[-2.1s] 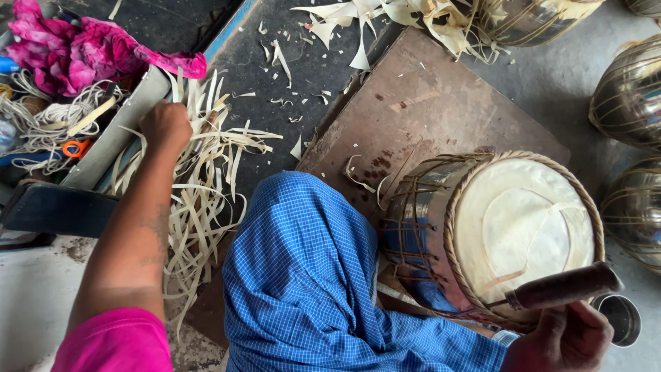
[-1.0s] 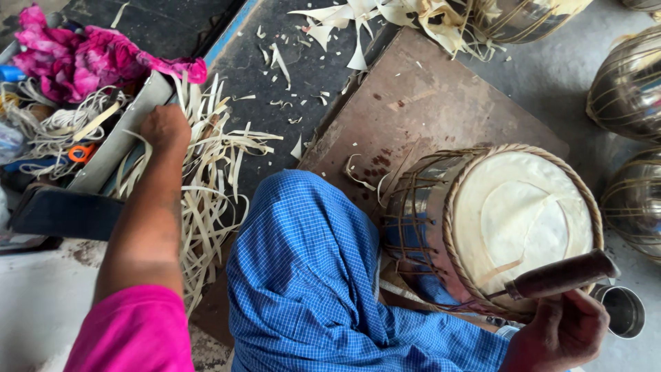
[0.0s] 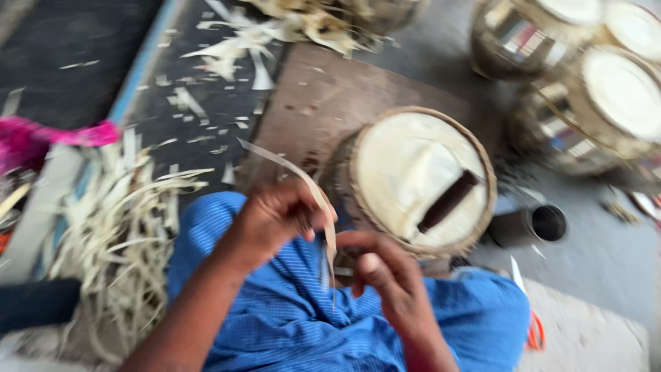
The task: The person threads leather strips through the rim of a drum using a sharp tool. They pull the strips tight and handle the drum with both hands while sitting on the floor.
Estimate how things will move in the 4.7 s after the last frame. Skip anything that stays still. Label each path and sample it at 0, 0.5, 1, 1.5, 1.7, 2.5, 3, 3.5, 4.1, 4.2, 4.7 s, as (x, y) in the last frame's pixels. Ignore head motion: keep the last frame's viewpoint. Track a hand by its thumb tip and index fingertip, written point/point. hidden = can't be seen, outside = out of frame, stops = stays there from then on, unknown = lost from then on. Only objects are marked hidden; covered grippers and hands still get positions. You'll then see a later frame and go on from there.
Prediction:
wooden-handled awl: (444, 205) (444, 205) (444, 205) (444, 205) (444, 205) (444, 205) (444, 205) (434, 213) (433, 213) (433, 215) (448, 199)
white leather strip: (310, 186) (465, 208) (535, 217) (580, 239) (512, 274) (398, 312) (380, 303) (379, 301) (378, 304) stops
left hand: (327, 213)/(326, 216) (335, 226)/(341, 217) (301, 201)/(302, 197) (296, 209)/(303, 198) (375, 273)/(376, 262) (390, 289)/(392, 281) (369, 266)/(374, 257) (367, 269)/(371, 260) (383, 272)/(382, 264) (383, 268)/(385, 260) (390, 261)/(393, 244)
right hand: (367, 261)/(345, 248) (573, 291)/(556, 285) (544, 218)/(546, 221) (587, 267)/(598, 264) (513, 323)/(518, 319) (437, 289)/(439, 304) (483, 207)/(509, 185) (477, 157)/(462, 169) (477, 157)/(459, 175) (478, 166)/(464, 179) (477, 162)/(462, 169)

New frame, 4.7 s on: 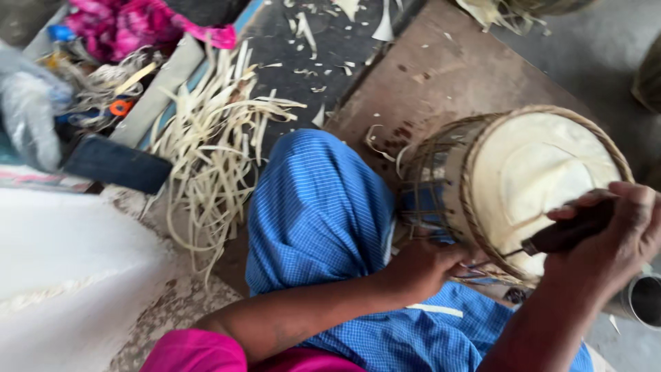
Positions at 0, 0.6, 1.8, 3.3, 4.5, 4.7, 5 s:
wooden-handled awl: (563, 234) (593, 212) outside stops
white leather strip: (432, 309) (466, 298) (560, 314) (636, 344) (580, 333) (639, 321) outside
left hand: (459, 270)/(470, 255) (478, 273)/(515, 272) (508, 246)/(518, 230) (498, 254)/(498, 245) stops
right hand: (628, 206)/(599, 207) (589, 203)/(617, 185) (520, 287)/(540, 279) (523, 262)/(529, 262) (528, 243)/(541, 245) (537, 248)/(545, 241) (566, 262)/(577, 272)

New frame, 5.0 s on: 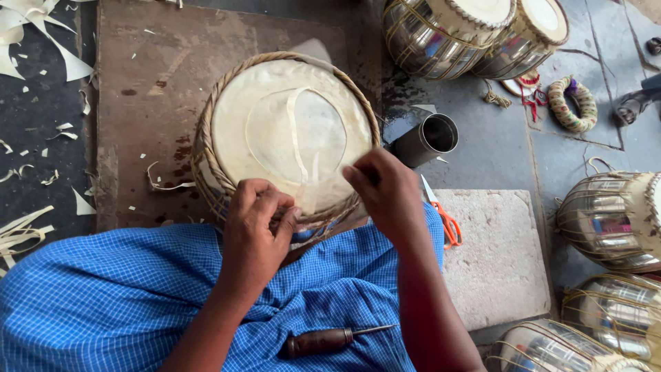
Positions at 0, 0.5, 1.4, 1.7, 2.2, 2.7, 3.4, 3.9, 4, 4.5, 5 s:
wooden-handled awl: (328, 340) (333, 335) (411, 181) (377, 223) (400, 266) (393, 282) (381, 286) (376, 289) (365, 277) (373, 282) (343, 287)
white leather strip: (346, 134) (300, 127) stops
left hand: (299, 210)/(288, 203) (296, 240)/(289, 204) (307, 237)/(306, 221) (306, 237)/(307, 220) (306, 239)/(301, 231) (305, 237)/(303, 231) (305, 233)/(301, 227) stops
right hand: (346, 176)/(358, 176) (306, 352)/(308, 335) (494, 206)/(474, 169) (404, 271)/(443, 255) (411, 307)/(389, 258) (394, 321)/(378, 270) (381, 321)/(368, 271) (360, 312)/(357, 268) (356, 299)/(351, 257) (357, 300)/(352, 259) (335, 303)/(346, 261)

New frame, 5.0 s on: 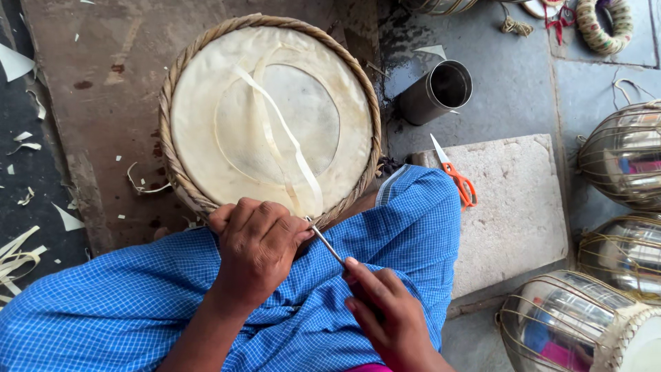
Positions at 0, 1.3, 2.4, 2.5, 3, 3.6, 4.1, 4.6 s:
wooden-handled awl: (364, 293) (352, 297) (352, 297) (352, 297) (352, 297) (348, 287) (342, 275) (342, 272)
cream leather strip: (266, 129) (277, 177) (337, 257) (337, 257) (303, 247) (273, 196) (274, 185) (276, 181)
left hand: (311, 229)/(304, 226) (298, 198)/(285, 198) (296, 207)/(301, 200) (297, 198)/(293, 190) (327, 258)/(324, 253) (288, 210)/(268, 216) (284, 210)/(270, 217) (294, 211)/(279, 220)
right hand: (355, 300)/(363, 255) (339, 174)/(338, 123) (370, 292)/(361, 290) (382, 293)/(371, 294) (341, 263)/(335, 248) (337, 279)/(344, 227) (327, 281)/(322, 242) (326, 278)/(321, 243)

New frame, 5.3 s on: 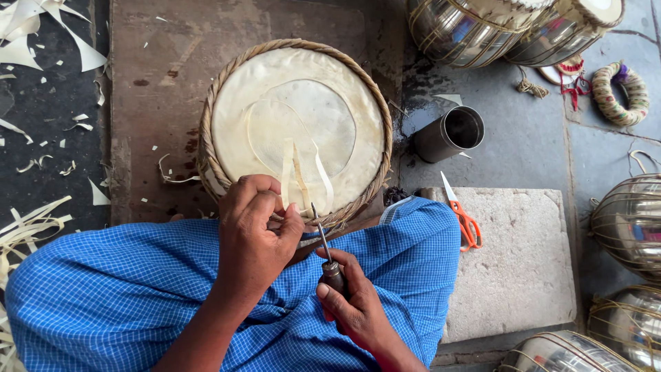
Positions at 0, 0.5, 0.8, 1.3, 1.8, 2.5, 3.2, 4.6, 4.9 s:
wooden-handled awl: (334, 282) (334, 285) (381, 299) (346, 297) (346, 297) (346, 297) (346, 297) (477, 213) (449, 203)
cream leather strip: (289, 168) (305, 170) (308, 172) (319, 178) (360, 249) (357, 224) (330, 238) (327, 248) (327, 248)
left hand: (294, 209)/(281, 213) (316, 219)/(303, 217) (316, 221)/(309, 212) (323, 213)/(314, 207) (318, 221)/(311, 214) (314, 237)/(307, 220) (314, 236)/(316, 224) (324, 238)/(311, 231) (325, 238)/(312, 233)
right hand: (319, 286)/(320, 252) (322, 288)/(318, 260) (375, 320)/(364, 286) (327, 272)/(334, 254) (443, 306)/(438, 317) (409, 274)/(417, 296) (335, 255)/(335, 278) (567, 227)/(539, 193) (516, 212)/(498, 179)

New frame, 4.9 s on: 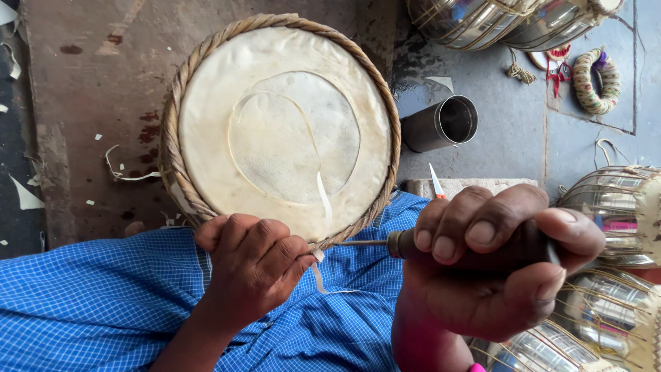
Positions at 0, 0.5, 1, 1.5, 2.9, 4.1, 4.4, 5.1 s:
wooden-handled awl: (475, 250) (448, 290) (429, 327) (408, 322) (339, 314) (338, 310) (328, 298) (326, 298)
white leather strip: (322, 191) (322, 191) (322, 191) (322, 191) (322, 170) (308, 193) (304, 186) (311, 187)
drum with braided rim: (282, 130) (285, 132) (281, 133) (279, 132) (291, 142) stops
left hand: (316, 257)/(303, 254) (313, 251)/(303, 248) (317, 253)/(309, 250) (318, 253)/(310, 247) (328, 208)/(317, 201) (316, 230)/(298, 233) (302, 225)/(284, 231) (307, 223)/(293, 229)
right hand: (568, 285)/(542, 234) (436, 315)/(515, 352) (414, 343)/(402, 299) (389, 338)/(383, 288) (403, 243)/(355, 246) (333, 302)/(353, 254) (310, 311)/(317, 261) (308, 310)/(314, 260)

